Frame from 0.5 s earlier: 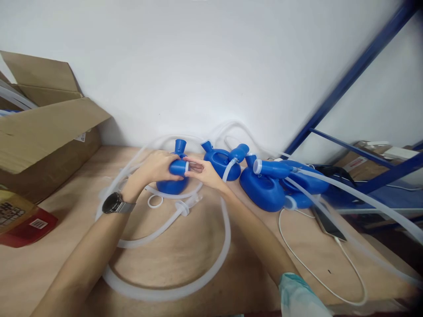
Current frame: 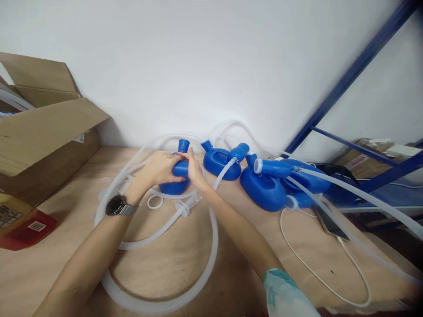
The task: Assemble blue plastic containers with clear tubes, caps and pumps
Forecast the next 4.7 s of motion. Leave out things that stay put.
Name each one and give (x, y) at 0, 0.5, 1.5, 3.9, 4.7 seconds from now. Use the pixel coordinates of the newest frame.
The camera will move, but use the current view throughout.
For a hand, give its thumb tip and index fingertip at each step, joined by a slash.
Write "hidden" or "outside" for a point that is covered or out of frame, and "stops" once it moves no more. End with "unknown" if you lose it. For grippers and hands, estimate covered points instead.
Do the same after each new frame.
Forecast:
translucent white cap insert: hidden hidden hidden (124, 164) (192, 157)
left hand: (182, 177)/(183, 163) (181, 177)/(183, 163) (180, 176)/(180, 165) (122, 165)/(113, 169) (192, 163)/(192, 161)
right hand: (189, 145)/(175, 154) (186, 148)/(182, 153) (179, 160)/(173, 146) (185, 212)/(176, 196) (189, 164)/(188, 148)

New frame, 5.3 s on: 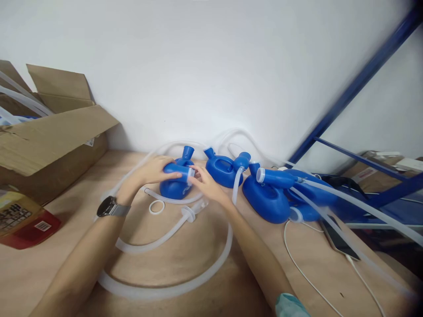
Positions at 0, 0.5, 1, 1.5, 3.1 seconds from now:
left hand: (182, 175)/(177, 169) (182, 184)/(180, 170) (182, 184)/(180, 168) stops
right hand: (189, 177)/(188, 167) (190, 171)/(183, 163) (183, 187)/(180, 181) (182, 185)/(178, 179) (192, 158)/(187, 158)

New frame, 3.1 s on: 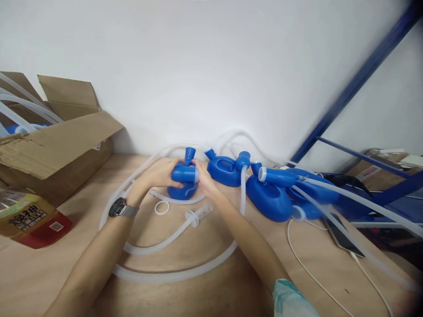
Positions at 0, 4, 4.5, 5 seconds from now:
right hand: (195, 160)/(190, 160) (193, 183)/(192, 173) (195, 181)/(195, 171) (197, 176)/(196, 171)

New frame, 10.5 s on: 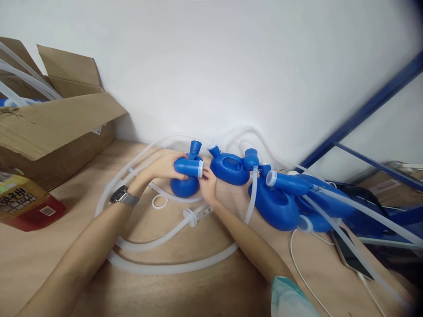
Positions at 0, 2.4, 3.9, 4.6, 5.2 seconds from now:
blue bottle-shaped funnel with nozzle: (187, 167) (191, 163) (217, 158) (236, 160) (218, 172)
translucent white cap insert: (200, 169) (206, 164) (239, 161) (261, 159) (223, 162)
clear corrugated tube with cap: (154, 244) (154, 244) (154, 244) (123, 225) (113, 179)
left hand: (187, 177)/(188, 162) (194, 175)/(191, 158) (116, 187)/(119, 184) (182, 215)/(194, 191) (163, 161)/(164, 151)
right hand: (197, 173)/(193, 172) (197, 167)/(196, 163) (221, 169)/(222, 149) (243, 168)/(247, 149) (216, 177)/(219, 155)

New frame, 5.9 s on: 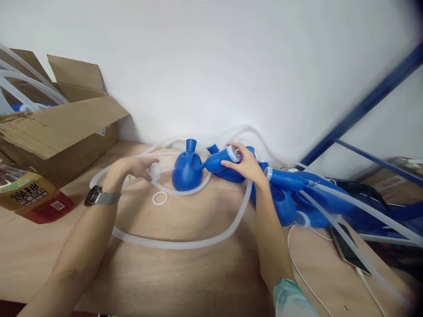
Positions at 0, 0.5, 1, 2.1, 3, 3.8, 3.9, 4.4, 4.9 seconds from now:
blue bottle-shaped funnel with nozzle: (221, 161) (231, 156) (233, 154) (246, 149) (249, 152) (245, 178) (246, 179) (244, 171) (234, 165)
translucent white cap insert: (233, 154) (247, 149) (250, 148) (275, 141) (280, 145) (288, 186) (290, 188) (286, 173) (265, 158)
clear corrugated tube with cap: (106, 173) (124, 160) (130, 187) (123, 169) stops
left hand: (151, 179)/(162, 164) (154, 187)/(146, 184) (165, 166)/(164, 162) (199, 160)/(205, 160) (202, 164)/(206, 158) (200, 175)/(195, 184) (201, 176)/(196, 184) (202, 175)/(204, 173) (205, 167)/(203, 169)
right hand: (221, 161)/(226, 146) (234, 151)/(241, 143) (238, 149)/(244, 141) (263, 141)/(258, 129) (257, 151)/(262, 136) (246, 193)/(263, 190) (248, 193)/(266, 194) (244, 175)/(261, 160) (245, 154)/(247, 152)

